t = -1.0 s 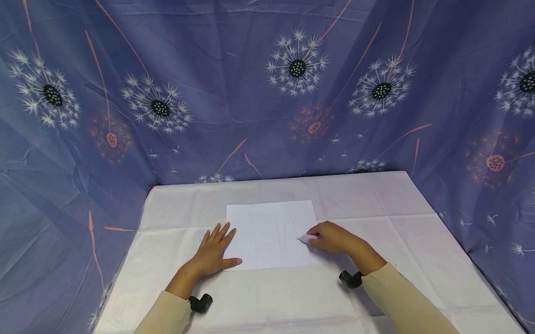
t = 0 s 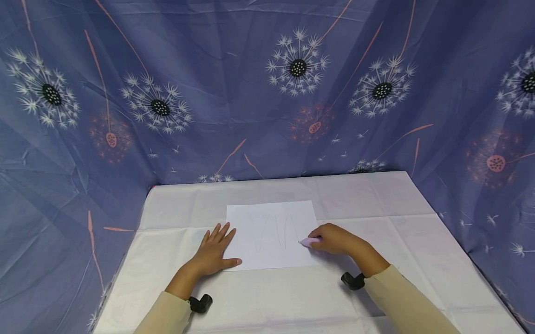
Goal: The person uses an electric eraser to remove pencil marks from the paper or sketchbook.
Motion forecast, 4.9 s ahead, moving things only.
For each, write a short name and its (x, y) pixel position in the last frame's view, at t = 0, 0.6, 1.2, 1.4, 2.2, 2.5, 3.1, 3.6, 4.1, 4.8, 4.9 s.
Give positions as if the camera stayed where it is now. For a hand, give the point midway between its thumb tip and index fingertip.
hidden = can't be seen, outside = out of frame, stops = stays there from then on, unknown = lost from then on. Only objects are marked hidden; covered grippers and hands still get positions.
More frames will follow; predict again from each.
lilac electric eraser: (309, 241) (306, 236) (306, 237) (307, 238) (306, 236) (306, 234) (306, 235) (305, 233) stops
right hand: (314, 246) (313, 241) (312, 241) (312, 241) (313, 241) (311, 237) (311, 239) (309, 235) stops

